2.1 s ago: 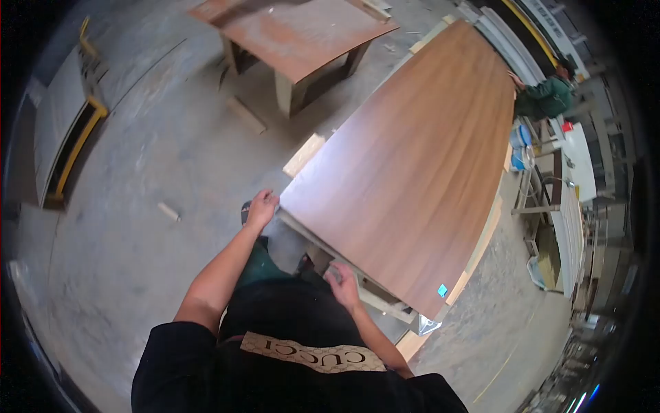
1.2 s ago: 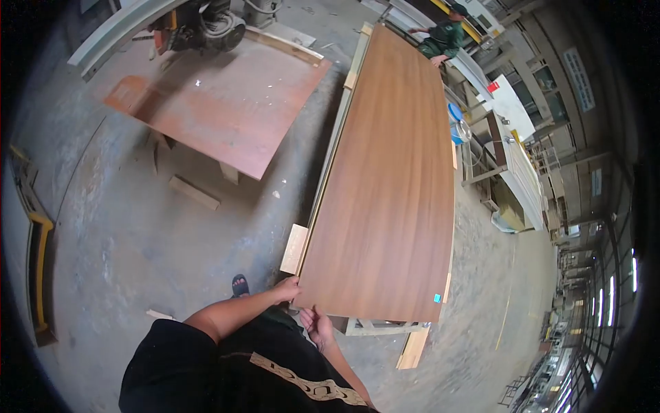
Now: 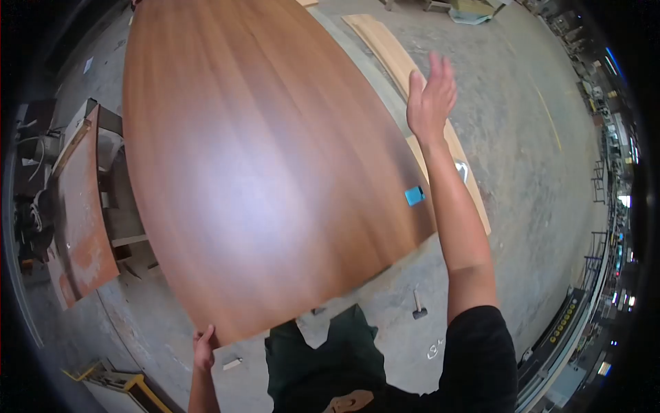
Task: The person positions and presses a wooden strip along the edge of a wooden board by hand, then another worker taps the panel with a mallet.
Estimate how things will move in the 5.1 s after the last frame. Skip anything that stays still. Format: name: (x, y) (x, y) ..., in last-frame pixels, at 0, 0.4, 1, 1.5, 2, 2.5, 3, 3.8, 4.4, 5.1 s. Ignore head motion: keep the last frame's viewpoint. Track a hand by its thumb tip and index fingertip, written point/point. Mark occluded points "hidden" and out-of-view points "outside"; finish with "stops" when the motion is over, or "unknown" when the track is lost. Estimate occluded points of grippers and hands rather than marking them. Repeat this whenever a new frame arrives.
large brown wood-grain panel: (247, 119) (263, 115) (195, 92) (126, 137) (154, 162) (181, 195) (174, 182) (169, 186) (182, 199) (196, 243)
long thin wooden strip: hidden hidden hidden hidden hidden hidden (105, 211) (95, 231) (78, 261) (87, 297)
left hand: (211, 327)/(209, 320) (211, 325)/(208, 317) (210, 326)/(207, 320) (209, 329)/(210, 321) (198, 316)/(203, 316) stops
right hand: (407, 80)/(428, 59) (370, 83)/(381, 67) (345, 104)/(352, 85) (259, 357)/(262, 349) (228, 347)/(245, 338) (234, 338)/(243, 329) (200, 356)/(204, 351) (174, 369)/(174, 356) (162, 379)/(155, 365) (231, 340)/(230, 339)

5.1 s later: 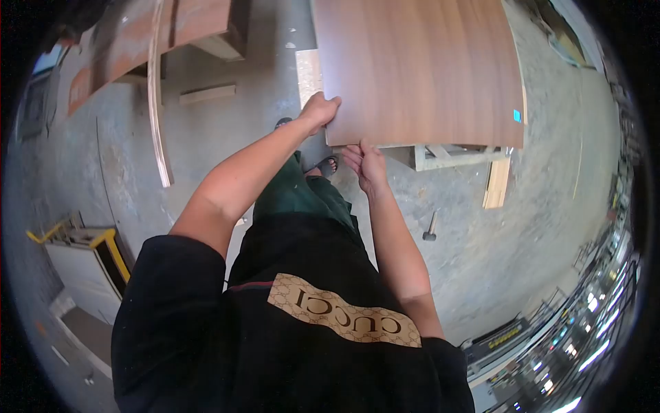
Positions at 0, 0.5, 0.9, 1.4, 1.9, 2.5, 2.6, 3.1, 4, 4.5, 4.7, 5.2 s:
large brown wood-grain panel: (412, 31) (405, 22) (409, 27) (407, 16) outside outside outside outside outside outside outside (457, 7)
left hand: (339, 98)/(331, 102) (332, 143)/(324, 134) (334, 144)/(325, 134) (332, 143)/(323, 135) (333, 147)/(325, 136) (331, 148)/(324, 132) (331, 147)/(324, 132) (330, 148)/(325, 134) (340, 139)/(324, 132) (341, 129)/(333, 136) (334, 112)/(329, 127) (337, 106)/(325, 111)
right hand: (365, 139)/(355, 142) (360, 137)/(354, 143) (359, 137)/(355, 145) (358, 136)/(353, 146) (357, 136)/(353, 147) (357, 136)/(352, 148) (357, 136)/(353, 148) (355, 138)/(354, 149) (355, 137)/(354, 148) (359, 141)/(355, 155) (378, 135)/(380, 143) (431, 126)/(444, 112)

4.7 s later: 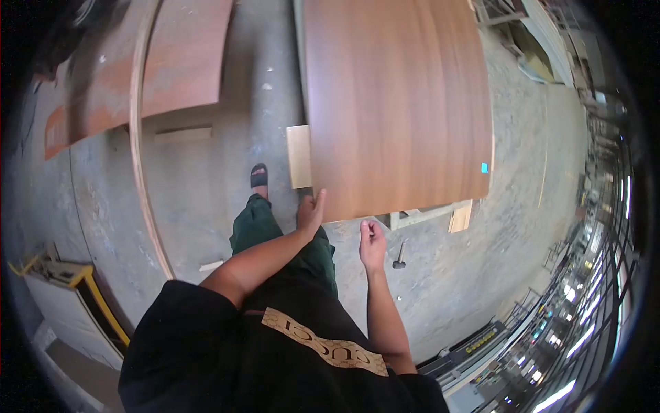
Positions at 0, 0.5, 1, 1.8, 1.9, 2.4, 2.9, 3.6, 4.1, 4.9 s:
large brown wood-grain panel: (392, 67) (448, 85) (455, 98) (412, 32) stops
left hand: (324, 192)/(316, 201) (327, 189)/(313, 188) (340, 229)/(331, 208) (309, 250)/(299, 233) (301, 263)/(291, 246) (320, 286)/(311, 274) (381, 303)/(379, 292) (444, 298)/(442, 293) (449, 325)/(446, 320) (416, 380)/(414, 378)
right hand: (365, 222)/(366, 225) (409, 204)/(421, 190) (391, 277)/(390, 278) (450, 407)/(441, 403) outside outside outside (504, 387)/(502, 387) (472, 348)/(471, 345) (434, 367)/(431, 366)

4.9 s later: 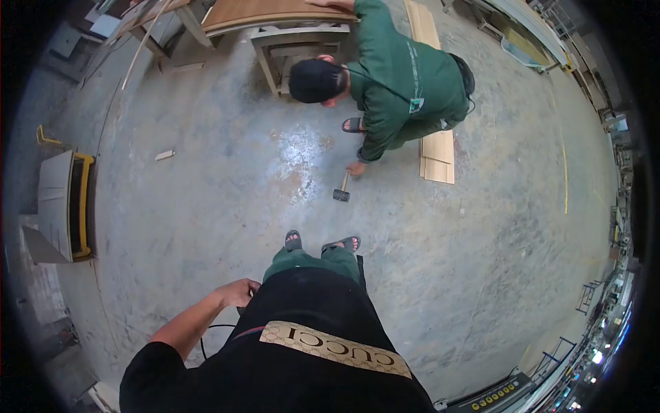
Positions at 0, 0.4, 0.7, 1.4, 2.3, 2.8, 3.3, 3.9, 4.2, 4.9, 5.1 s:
left hand: (261, 305)/(262, 300) (235, 323)/(240, 318) (233, 315)/(235, 314) (251, 313)/(261, 316) (257, 298)/(257, 290) unknown
right hand: (356, 350)/(352, 347) (342, 359)/(340, 358) (345, 366)/(344, 365) (346, 363)/(344, 363) (424, 287)/(420, 296) (401, 253)/(401, 255) unknown

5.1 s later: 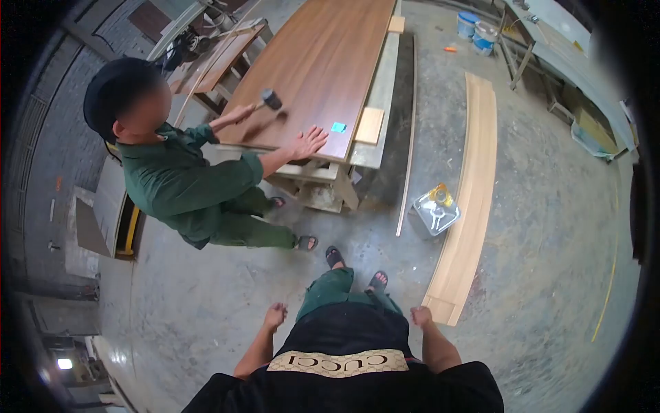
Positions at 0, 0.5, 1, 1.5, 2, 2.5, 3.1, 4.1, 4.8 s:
left hand: (286, 305)/(286, 308) (224, 412)/(250, 405) outside (252, 400)/(267, 394) outside/(318, 411) outside outside unknown
right hand: (408, 310)/(409, 315) (413, 289)/(412, 292) (378, 368)/(376, 372) (370, 407)/(372, 405) outside outside outside outside unknown

